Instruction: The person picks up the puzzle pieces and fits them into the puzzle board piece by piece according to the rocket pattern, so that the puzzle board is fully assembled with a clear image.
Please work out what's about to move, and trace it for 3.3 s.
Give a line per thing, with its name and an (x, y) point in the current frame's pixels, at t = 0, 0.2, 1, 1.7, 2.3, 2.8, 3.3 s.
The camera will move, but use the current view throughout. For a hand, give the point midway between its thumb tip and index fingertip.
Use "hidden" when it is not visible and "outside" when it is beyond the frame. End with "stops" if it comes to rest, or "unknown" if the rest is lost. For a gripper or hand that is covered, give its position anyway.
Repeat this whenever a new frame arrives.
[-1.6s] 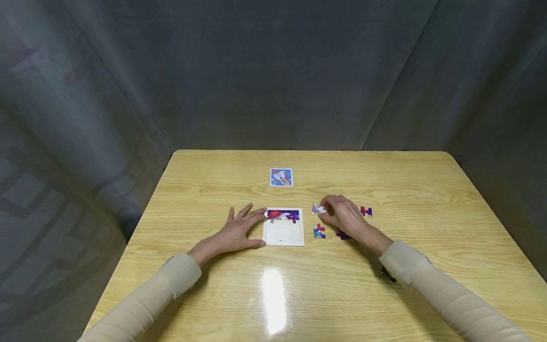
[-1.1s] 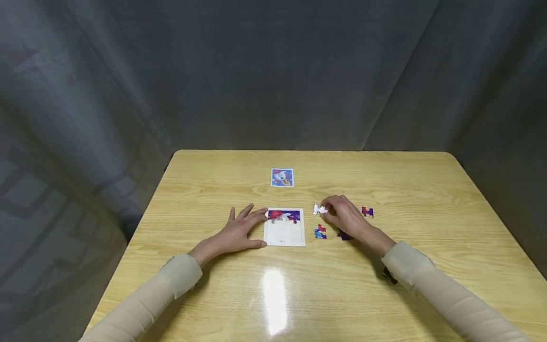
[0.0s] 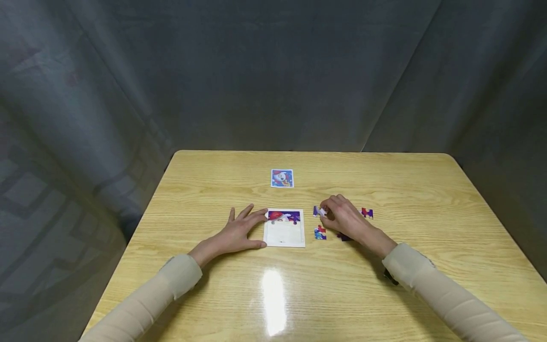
white puzzle piece with purple edge: (320, 212) (319, 212) (307, 216) (284, 220) (276, 226) stops
right hand: (326, 214) (324, 215) (311, 219) (289, 226) (279, 230) stops

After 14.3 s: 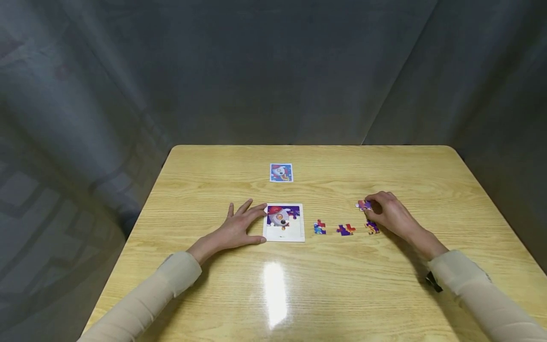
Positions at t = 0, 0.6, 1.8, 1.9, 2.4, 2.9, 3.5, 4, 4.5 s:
red and purple edge puzzle piece: (364, 205) (361, 204) (322, 210) (318, 212) (301, 216) (296, 217) stops
right hand: (371, 207) (368, 207) (329, 214) (324, 214) (307, 219) (302, 221) (300, 223) stops

